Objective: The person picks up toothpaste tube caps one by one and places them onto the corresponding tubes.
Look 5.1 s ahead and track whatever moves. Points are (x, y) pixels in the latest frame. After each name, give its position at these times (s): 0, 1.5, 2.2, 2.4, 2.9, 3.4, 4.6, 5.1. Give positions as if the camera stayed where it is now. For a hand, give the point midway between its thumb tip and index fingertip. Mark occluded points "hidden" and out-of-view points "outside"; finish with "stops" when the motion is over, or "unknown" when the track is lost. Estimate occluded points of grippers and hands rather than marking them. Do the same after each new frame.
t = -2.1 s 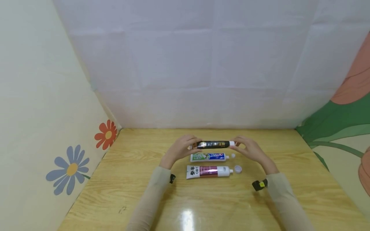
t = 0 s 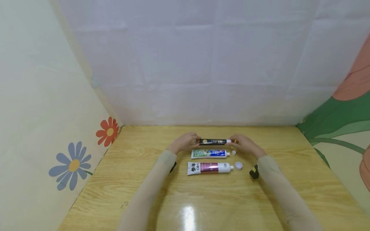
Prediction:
left hand: (195, 144) (194, 145) (195, 144) (196, 145) (197, 148) (199, 153) (201, 154) (203, 153)
right hand: (221, 144) (222, 143) (225, 142) (227, 143) (228, 148) (229, 151) stops

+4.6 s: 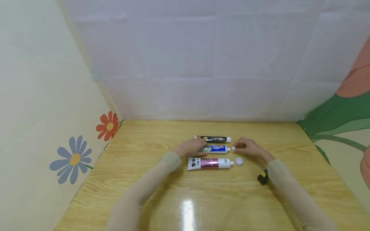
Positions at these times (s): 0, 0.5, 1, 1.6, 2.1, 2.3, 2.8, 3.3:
blue and green toothpaste tube: (210, 150) (211, 150) (211, 148) (210, 145) (210, 144) (210, 144) (210, 142) (210, 141)
small white toothpaste cap: (234, 148) (233, 148) (233, 146) (236, 140) (238, 138) stops
left hand: (202, 150) (203, 149) (204, 149) (202, 145) (201, 145) (201, 144) (200, 143) (199, 142)
right hand: (227, 149) (227, 149) (227, 147) (229, 141) (231, 139) stops

